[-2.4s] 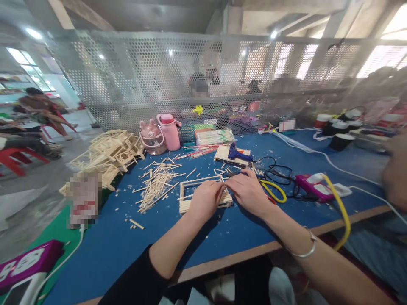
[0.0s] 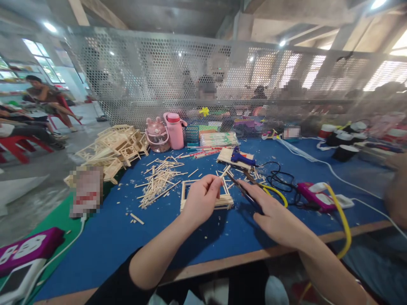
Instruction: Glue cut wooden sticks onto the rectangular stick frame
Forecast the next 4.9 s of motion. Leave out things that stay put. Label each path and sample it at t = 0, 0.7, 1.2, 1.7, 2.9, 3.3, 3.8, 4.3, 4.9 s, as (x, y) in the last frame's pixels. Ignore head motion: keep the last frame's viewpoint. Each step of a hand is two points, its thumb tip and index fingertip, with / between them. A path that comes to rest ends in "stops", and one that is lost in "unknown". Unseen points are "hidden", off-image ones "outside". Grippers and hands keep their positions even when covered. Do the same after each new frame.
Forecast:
cut wooden stick: (222, 175) (228, 182) (227, 182) (218, 180) (207, 195) (206, 197) (206, 195) (211, 194) (218, 192)
dark blue-handled cutting pliers: (242, 189) (238, 192) (236, 192) (250, 180) (241, 180) stops
left hand: (221, 178)/(223, 188) (226, 185)/(224, 202) (225, 184)/(221, 202) (214, 184)/(220, 181) (180, 190)/(182, 189) (182, 194)/(185, 194) (186, 192)/(191, 191) (197, 195)/(201, 188) (216, 205)/(221, 196)
right hand: (259, 214)/(238, 181) (258, 214)/(238, 190) (251, 208)/(239, 190) (256, 196)/(251, 189) (229, 192)/(225, 196) (228, 192)/(224, 195) (228, 192)/(224, 197) (230, 192)/(223, 196) (235, 204)/(228, 188)

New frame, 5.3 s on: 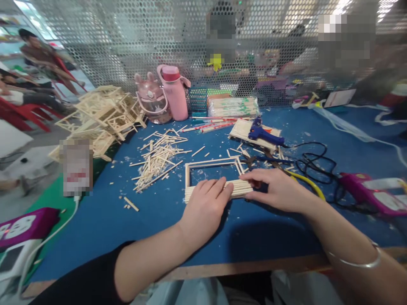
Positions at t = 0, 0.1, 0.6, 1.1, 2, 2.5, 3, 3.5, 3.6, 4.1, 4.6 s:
cut wooden stick: (228, 181) (227, 182) (228, 181) (227, 181) (165, 161) (173, 172) (181, 194) (192, 222) (191, 222) (199, 233) (201, 237)
blue hot glue gun: (263, 134) (263, 134) (263, 134) (264, 134) (293, 123) (281, 157) (288, 165) (286, 164) (287, 164) (281, 150) (218, 169)
left hand: (225, 198)/(233, 187) (226, 199)/(233, 187) (227, 197)/(232, 186) (229, 194)/(232, 186) (173, 165)/(175, 162) (184, 176)/(183, 172) (187, 191)/(190, 180) (197, 218)/(204, 205) (198, 219)/(204, 207) (204, 220)/(207, 212) (204, 224)/(200, 222)
right hand: (249, 195)/(240, 183) (248, 196)/(240, 184) (252, 193)/(244, 171) (279, 143)/(268, 138) (320, 109)/(282, 127) (286, 171)/(273, 166) (293, 164)/(292, 172) (293, 164)/(295, 175) (294, 164)/(298, 176) (283, 154)/(275, 164) (216, 176)/(222, 182)

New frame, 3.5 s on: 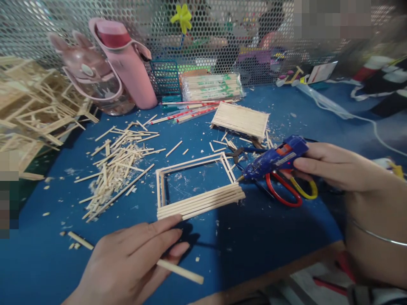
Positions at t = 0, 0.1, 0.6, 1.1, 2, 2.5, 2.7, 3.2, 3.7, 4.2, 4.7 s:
cut wooden stick: (167, 265) (166, 265) (183, 278) (193, 272) (193, 269) (187, 244) (187, 198) (213, 176) (201, 194) (206, 191) hidden
blue hot glue gun: (279, 158) (279, 158) (276, 145) (201, 176) (215, 158) (256, 121) (261, 124) (265, 127) stops
left hand: (176, 252)/(183, 235) (177, 253)/(183, 236) (184, 260)/(188, 246) (183, 272)/(180, 259) (184, 275)/(181, 259) (164, 269)/(175, 229) (154, 225)/(175, 207) (198, 179)/(205, 157) (114, 178)/(100, 153) (194, 230)/(202, 216) (192, 223)/(206, 213)
right hand: (292, 163)/(291, 174) (293, 163)/(295, 174) (285, 155)/(272, 166) (193, 201)/(203, 204) (207, 181)/(200, 169) (265, 128)/(262, 114) (262, 130)/(256, 116) (243, 178)/(243, 181) (235, 193)/(235, 195) (236, 190)/(236, 189) (258, 170)/(245, 168)

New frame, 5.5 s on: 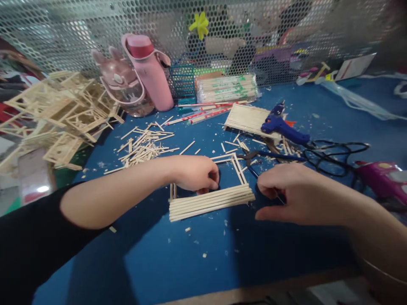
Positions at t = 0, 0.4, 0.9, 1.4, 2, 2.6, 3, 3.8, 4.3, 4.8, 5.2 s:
cut wooden stick: hidden hidden (205, 188) (211, 188) (211, 188) (215, 191) (215, 191) (194, 202) (191, 202) (184, 198) (184, 198)
left hand: (219, 188)/(216, 192) (214, 196)/(220, 189) (212, 187)/(219, 188) (220, 188)/(225, 191) (221, 189)/(226, 191) (186, 161)/(191, 152) (171, 210)/(172, 208) (172, 226)/(175, 214) (171, 225)/(175, 215) (173, 235)/(173, 218) (227, 203)/(238, 182)
right hand: (258, 212)/(279, 200) (250, 203)/(263, 199) (249, 202)/(260, 201) (248, 200)/(262, 202) (248, 201)/(262, 202) (254, 209)/(279, 204) (252, 179)/(254, 180) (195, 195)/(196, 207) (190, 195)/(187, 208) (310, 171)/(292, 161) (270, 179)/(258, 177)

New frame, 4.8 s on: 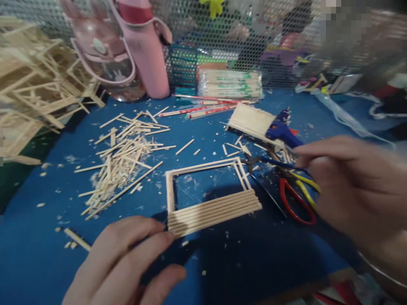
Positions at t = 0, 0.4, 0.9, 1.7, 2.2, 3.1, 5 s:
left hand: (175, 262)/(176, 241) (236, 217)/(247, 192) (230, 219)/(246, 196) (263, 240)/(263, 201) (160, 166)/(164, 155) (164, 172)/(171, 160) (185, 101)/(182, 92)
right hand: (331, 190)/(315, 178) (281, 192)/(269, 189) (272, 197)/(256, 190) (303, 170)/(299, 177) (237, 252)/(229, 214) (212, 294)/(200, 267) unknown

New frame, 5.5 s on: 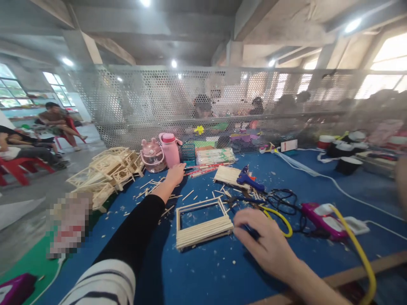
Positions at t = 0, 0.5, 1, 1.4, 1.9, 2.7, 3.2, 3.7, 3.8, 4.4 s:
pair of wooden chopsticks: hidden (197, 170) (204, 183) (207, 195) (170, 207) (247, 159) (252, 166) (288, 169) (287, 171) (213, 192)
pair of wooden chopsticks: hidden hidden hidden hidden hidden (204, 170) (216, 189) (219, 214) (221, 219) (192, 204)
red and clear chopstick wrapper: hidden (197, 170) (204, 183) (206, 195) (140, 174) (190, 170) (189, 187) (196, 231) (200, 240) (162, 177)
red and clear chopstick wrapper: hidden hidden hidden hidden hidden (204, 170) (216, 189) (213, 219) (213, 227) (168, 183)
right hand: (236, 227)/(234, 230) (218, 194)/(213, 189) (220, 190)/(221, 178) (217, 200)/(220, 183) (190, 236)/(186, 243) (237, 180)/(240, 188) (233, 180)/(229, 182) (251, 176)/(246, 187) (243, 182)/(240, 194) (204, 219)/(220, 239)

